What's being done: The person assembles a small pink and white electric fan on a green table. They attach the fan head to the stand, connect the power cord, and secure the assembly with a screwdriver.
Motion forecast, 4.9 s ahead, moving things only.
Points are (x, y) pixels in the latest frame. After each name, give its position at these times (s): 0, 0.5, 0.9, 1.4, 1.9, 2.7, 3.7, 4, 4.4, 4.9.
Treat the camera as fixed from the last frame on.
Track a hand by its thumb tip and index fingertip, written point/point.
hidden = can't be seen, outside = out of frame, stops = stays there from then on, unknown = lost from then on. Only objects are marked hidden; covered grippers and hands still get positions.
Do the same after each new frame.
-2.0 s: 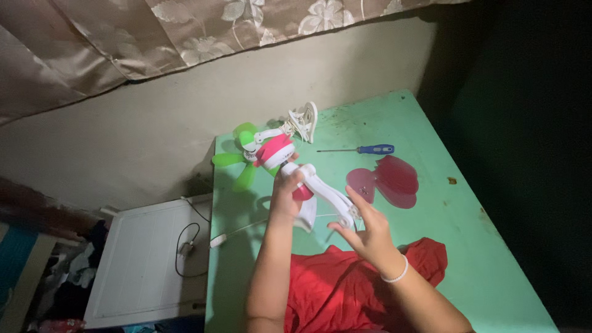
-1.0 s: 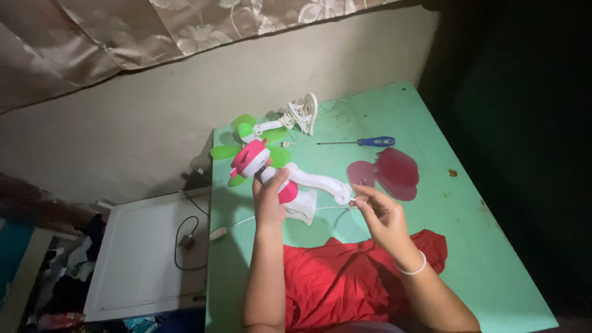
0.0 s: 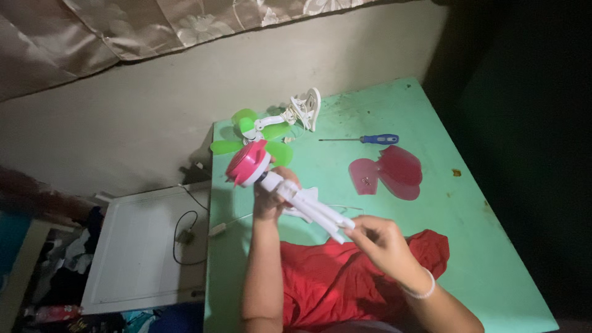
pink and white fan head with arm and cord: (273, 182) (267, 184) (292, 183) (301, 188) (281, 187) (290, 187) (282, 224) (281, 235) (280, 242) (278, 253)
white plastic arm cover half: (320, 209) (313, 214) (326, 191) (318, 194) (330, 176) (328, 183) (335, 215) (340, 222) (339, 229) (339, 240)
left hand: (284, 198)/(275, 159) (274, 206)/(269, 159) (291, 178)/(294, 173) (292, 183)/(302, 182) (295, 183)/(278, 174) (303, 183)/(285, 175) (301, 235)/(283, 207) (309, 240)/(289, 222) (315, 238)/(295, 228) (310, 254)/(294, 241)
right hand: (349, 232)/(343, 230) (354, 249)/(347, 240) (352, 234)/(352, 231) (339, 244)/(339, 239) (357, 180)/(354, 175) (340, 205)/(347, 180) (368, 235)/(370, 202) (371, 240)/(369, 209) (370, 242)/(368, 215) (379, 241)/(369, 235)

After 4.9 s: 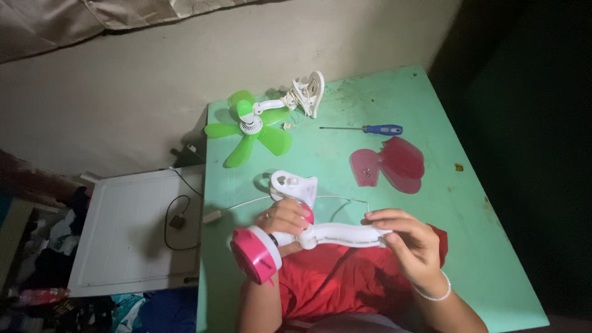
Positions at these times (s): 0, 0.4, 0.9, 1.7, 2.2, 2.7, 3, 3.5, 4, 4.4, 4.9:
pink and white fan head with arm and cord: (282, 242) (277, 255) (277, 257) (307, 223) (305, 225) (293, 215) (304, 214) (297, 214) stops
white plastic arm cover half: (347, 232) (345, 245) (345, 244) (344, 227) (366, 224) (382, 218) (388, 222) (386, 214) (361, 227) (352, 238) (350, 239)
left hand: (315, 245)/(300, 231) (308, 259)/(297, 248) (311, 256)/(298, 249) (332, 239)/(323, 216) (316, 245)/(319, 230) (296, 238)/(300, 223) (316, 239)/(317, 226) (303, 240)/(306, 225) (302, 237)/(309, 222) (305, 241)/(314, 224) (298, 241)/(312, 226)
right hand: (386, 234)/(377, 228) (368, 265)/(374, 243) (366, 266)/(372, 244) (339, 244)/(342, 224) (359, 217)/(350, 208) (366, 208)/(368, 197) (330, 255)/(329, 238) (377, 216)/(384, 204) (363, 222)/(356, 217) (351, 237)/(343, 228) (351, 238)/(340, 232)

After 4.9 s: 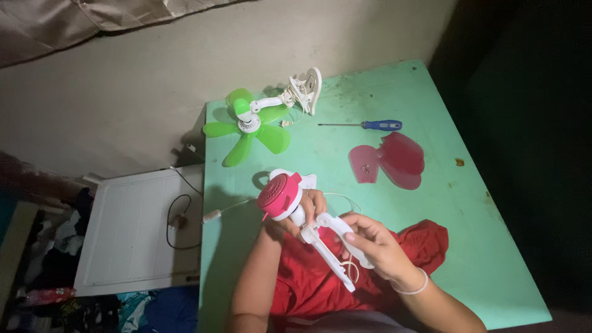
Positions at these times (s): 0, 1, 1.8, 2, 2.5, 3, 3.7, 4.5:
pink and white fan head with arm and cord: (294, 212) (296, 215) (294, 220) (278, 220) (280, 202) (275, 199) (278, 205) (295, 213)
white plastic arm cover half: (346, 238) (346, 245) (340, 256) (341, 269) (328, 304) (337, 302) (342, 249) (361, 214)
left hand: (294, 241)/(308, 226) (298, 243)/(312, 229) (296, 244)/(303, 232) (274, 235)/(282, 233) (274, 218)/(277, 215) (278, 204)/(275, 209) (272, 225)/(282, 220) (302, 240)/(304, 220)
right hand: (348, 236)/(337, 230) (340, 247)/(331, 230) (333, 258)/(333, 245) (337, 273)/(334, 255) (332, 316)/(321, 296) (341, 314)/(332, 299) (348, 244)/(332, 239) (360, 222)/(360, 205)

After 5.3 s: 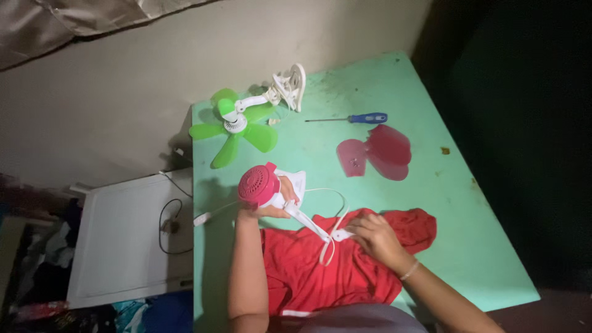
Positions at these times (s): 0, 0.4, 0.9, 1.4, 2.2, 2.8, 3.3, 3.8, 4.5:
pink and white fan head with arm and cord: (275, 197) (276, 198) (283, 208) (287, 211) (284, 210) (276, 205) (274, 206) (278, 213) (283, 213)
white plastic arm cover half: (347, 234) (350, 211) (374, 200) (349, 228) (333, 247) (351, 221) (323, 243) stops
left hand: (292, 220)/(288, 201) (293, 217)/(287, 204) (293, 231)/(295, 212) (298, 239)/(302, 220) (295, 239)/(300, 220) (275, 229)/(286, 211) (278, 233)/(287, 215) (289, 240)/(292, 220) (284, 234)/(290, 215)
right hand: (355, 238)/(350, 228) (355, 220)/(353, 212) (380, 210)/(372, 201) (340, 226)/(330, 216) (321, 241)/(320, 234) (358, 236)/(352, 223) (345, 259)/(332, 248) (327, 257)/(317, 232) (329, 253)/(312, 231)

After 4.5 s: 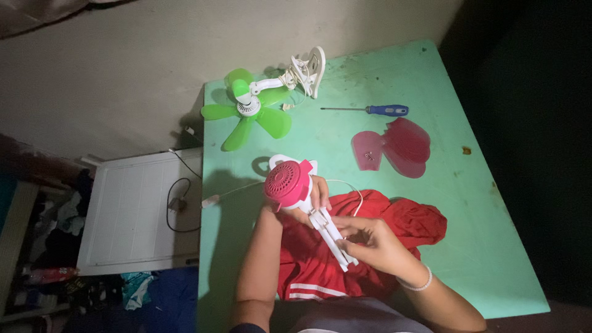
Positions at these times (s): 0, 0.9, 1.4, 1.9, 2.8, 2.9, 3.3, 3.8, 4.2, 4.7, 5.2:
pink and white fan head with arm and cord: (301, 199) (286, 189) (297, 197) (296, 202) (305, 212) (311, 190) (297, 171) (296, 170) (302, 174) (296, 176) (287, 186)
white plastic arm cover half: (338, 236) (321, 233) (337, 222) (335, 219) (342, 217) (348, 203) (336, 190) (317, 184) (324, 197) (323, 201) (323, 209)
left hand: (300, 220)/(308, 201) (281, 213)/(300, 200) (297, 212)/(305, 195) (305, 218)/(306, 201) (340, 221)/(331, 203) (340, 205)/(334, 186) (302, 171)/(306, 162) (285, 169)/(303, 168) (295, 175)/(311, 173) (291, 181)/(303, 179) (290, 202)/(300, 187)
right hand: (344, 243)/(328, 218) (334, 247)/(319, 228) (333, 236)/(337, 207) (337, 232)/(339, 204) (342, 227)/(343, 204) (344, 214)/(344, 193) (377, 208)/(364, 194) (343, 249)/(344, 237) (353, 258)/(358, 256) (330, 259)/(346, 204) (333, 242)/(343, 216)

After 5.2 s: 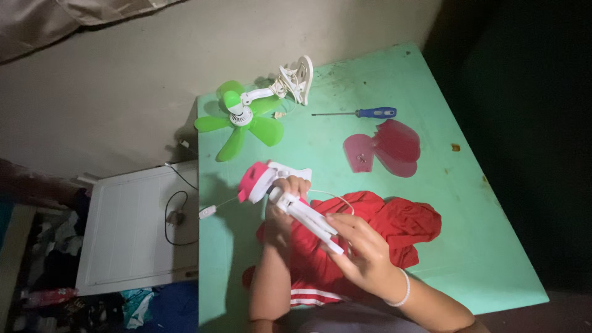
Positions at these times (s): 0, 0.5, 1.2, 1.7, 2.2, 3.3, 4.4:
pink and white fan head with arm and cord: (276, 193) (262, 205) (288, 214) (300, 209) (300, 210) (291, 174) (289, 177)
white plastic arm cover half: (312, 214) (311, 227) (330, 221) (337, 217) (339, 214) (337, 175) (340, 164)
blue-handled screwdriver: (360, 113) (360, 113) (360, 113) (360, 113) (360, 113) (360, 112) (397, 254)
left hand: (280, 210)/(289, 194) (281, 223)/(279, 206) (310, 219)/(305, 210) (315, 212)/(313, 205) (319, 216)/(318, 205) (308, 178)/(306, 167) (308, 177)/(302, 162)
right hand: (323, 245)/(330, 219) (323, 252)/(328, 226) (339, 232)/(339, 217) (346, 220)/(340, 217) (348, 218)/(342, 212) (383, 120)/(381, 105) (431, 287)/(426, 276)

